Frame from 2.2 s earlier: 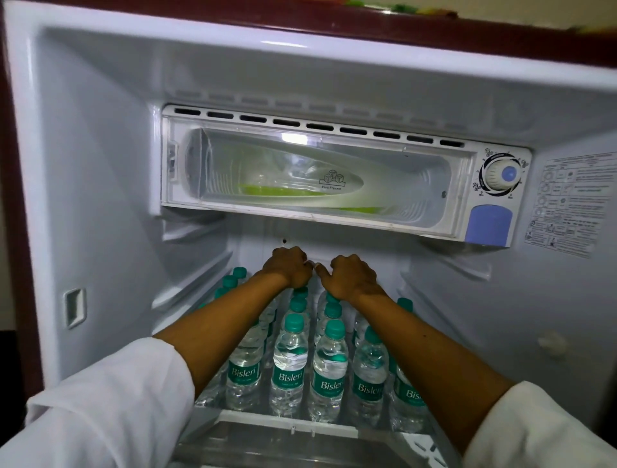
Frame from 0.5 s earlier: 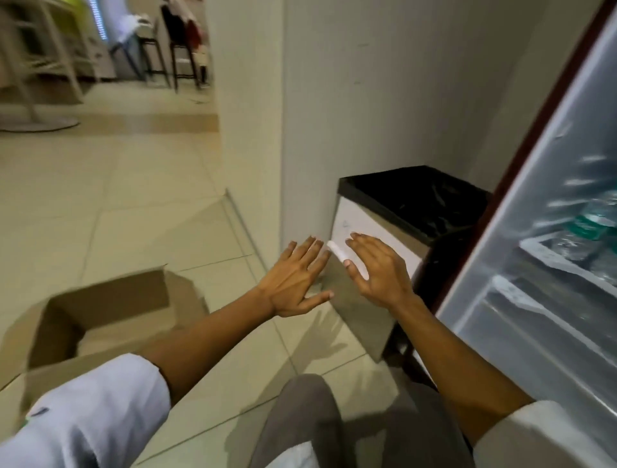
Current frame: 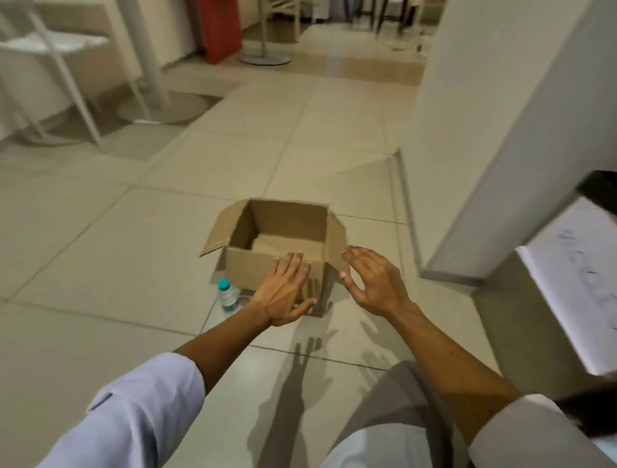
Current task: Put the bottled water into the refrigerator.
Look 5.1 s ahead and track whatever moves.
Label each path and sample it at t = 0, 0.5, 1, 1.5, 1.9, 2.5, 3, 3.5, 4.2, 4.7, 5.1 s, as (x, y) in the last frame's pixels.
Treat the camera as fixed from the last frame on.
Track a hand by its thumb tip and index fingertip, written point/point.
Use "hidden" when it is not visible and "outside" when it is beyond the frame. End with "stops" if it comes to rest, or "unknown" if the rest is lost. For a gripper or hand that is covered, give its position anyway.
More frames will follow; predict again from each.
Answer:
small water bottle with green cap: (228, 297) (227, 291) (266, 299) (353, 276) (482, 289) outside outside hidden hidden hidden hidden
left hand: (317, 297)/(306, 260) (235, 299)/(229, 273) (275, 298)/(269, 277) (356, 270)/(352, 243) (440, 293)/(446, 269) outside outside unknown
right hand: (343, 272)/(345, 255) (262, 291)/(263, 274) (283, 294)/(285, 272) (344, 282)/(351, 249) (460, 275)/(482, 239) outside outside unknown

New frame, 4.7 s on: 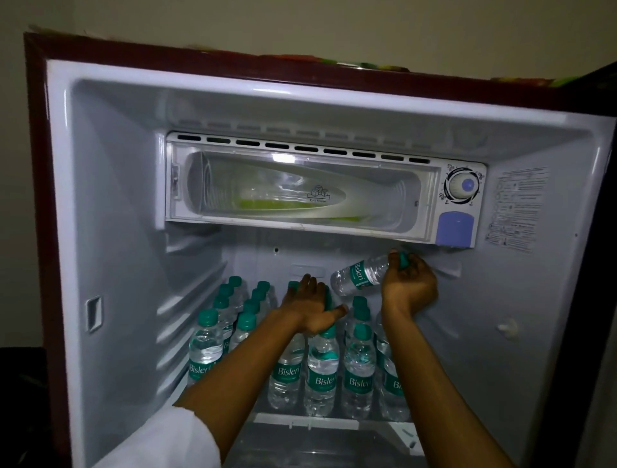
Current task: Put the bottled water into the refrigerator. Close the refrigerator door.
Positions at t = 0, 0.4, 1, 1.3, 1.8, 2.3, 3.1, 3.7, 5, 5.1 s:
small water bottle with green cap: (364, 274) (359, 277) (349, 302) (350, 305) (349, 306) (350, 306) hidden hidden hidden hidden
left hand: (345, 307)/(324, 280) (345, 314)/(324, 289) (343, 317)/(325, 292) (343, 317)/(326, 292) (342, 317)/(326, 293) (342, 317)/(327, 293) (348, 328)/(320, 289) (295, 327)/(261, 285) unknown
right hand: (394, 251)/(402, 253) (371, 245)/(378, 247) (337, 289)/(352, 283) (339, 294)/(356, 289) (346, 293)/(356, 290) (348, 294)/(358, 291) (342, 283)/(353, 278) (304, 300)/(327, 278) unknown

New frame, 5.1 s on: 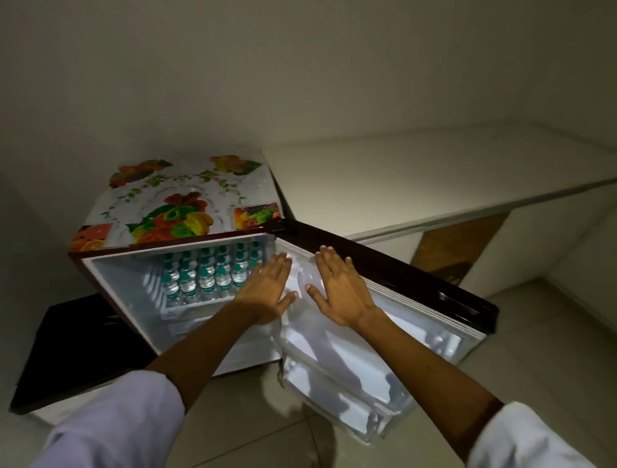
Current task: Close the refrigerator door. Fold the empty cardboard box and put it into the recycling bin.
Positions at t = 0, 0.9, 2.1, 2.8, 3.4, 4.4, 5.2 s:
maroon refrigerator door: (378, 333) (372, 357) (206, 375) (205, 293) (194, 303) (299, 282) (299, 282)
left hand: (297, 289)/(287, 257) (425, 332)/(423, 303) (163, 337)/(142, 357) (122, 262)/(110, 248) (128, 268)/(108, 248) outside outside
right hand: (309, 283)/(318, 255) (424, 381)/(443, 331) (214, 333)/(198, 294) (169, 295)/(167, 252) (160, 295)/(167, 251) outside/(41, 435) outside

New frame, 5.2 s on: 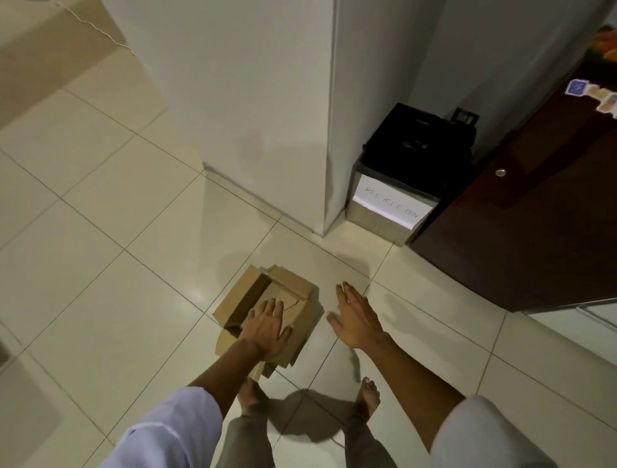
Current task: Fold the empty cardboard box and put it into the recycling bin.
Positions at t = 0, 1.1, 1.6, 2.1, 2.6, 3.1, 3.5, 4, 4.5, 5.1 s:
brown cardboard box: (270, 314) (260, 308) (269, 313) (283, 321) (284, 320) (291, 322) (310, 310) (323, 270) (402, 173) (441, 105)
left hand: (294, 323)/(280, 298) (248, 299)/(246, 279) (259, 288)/(271, 270) (276, 318)/(291, 302) (280, 337)/(297, 308) (291, 323)/(304, 304) (306, 310)/(315, 281) (312, 269)/(324, 228) (384, 175)/(387, 133) (423, 121)/(421, 100)
right hand: (328, 311)/(339, 283) (279, 325)/(297, 319) (283, 340)/(291, 335) (300, 315)/(305, 314) (299, 318)/(296, 311) (287, 331)/(305, 316) (308, 316)/(332, 314) (326, 276)/(348, 270) (401, 179)/(424, 176) (401, 168)/(428, 120)

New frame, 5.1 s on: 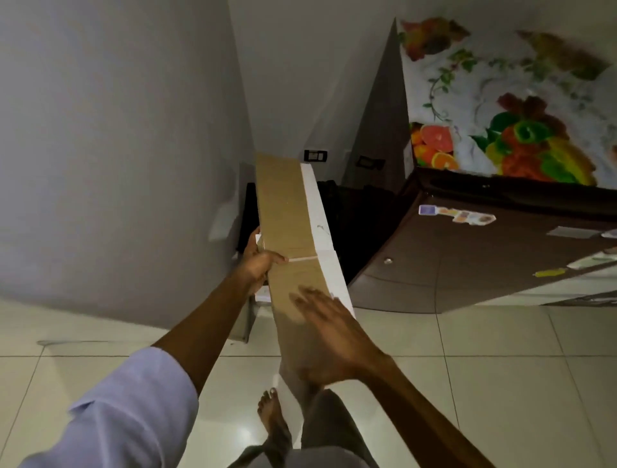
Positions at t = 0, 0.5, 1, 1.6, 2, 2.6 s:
brown cardboard box: (301, 262) (296, 240) (292, 248) (289, 256) (288, 257) (289, 241)
left hand: (288, 263)/(272, 228) (287, 239)/(280, 224) (285, 249)/(281, 240) (286, 264)/(278, 250) (288, 266)/(283, 268) (294, 257)/(288, 259)
right hand: (296, 371)/(296, 291) (293, 301)/(280, 265) (293, 280)/(283, 259) (287, 281)/(286, 271) (282, 280)/(287, 277) (292, 263)/(294, 266)

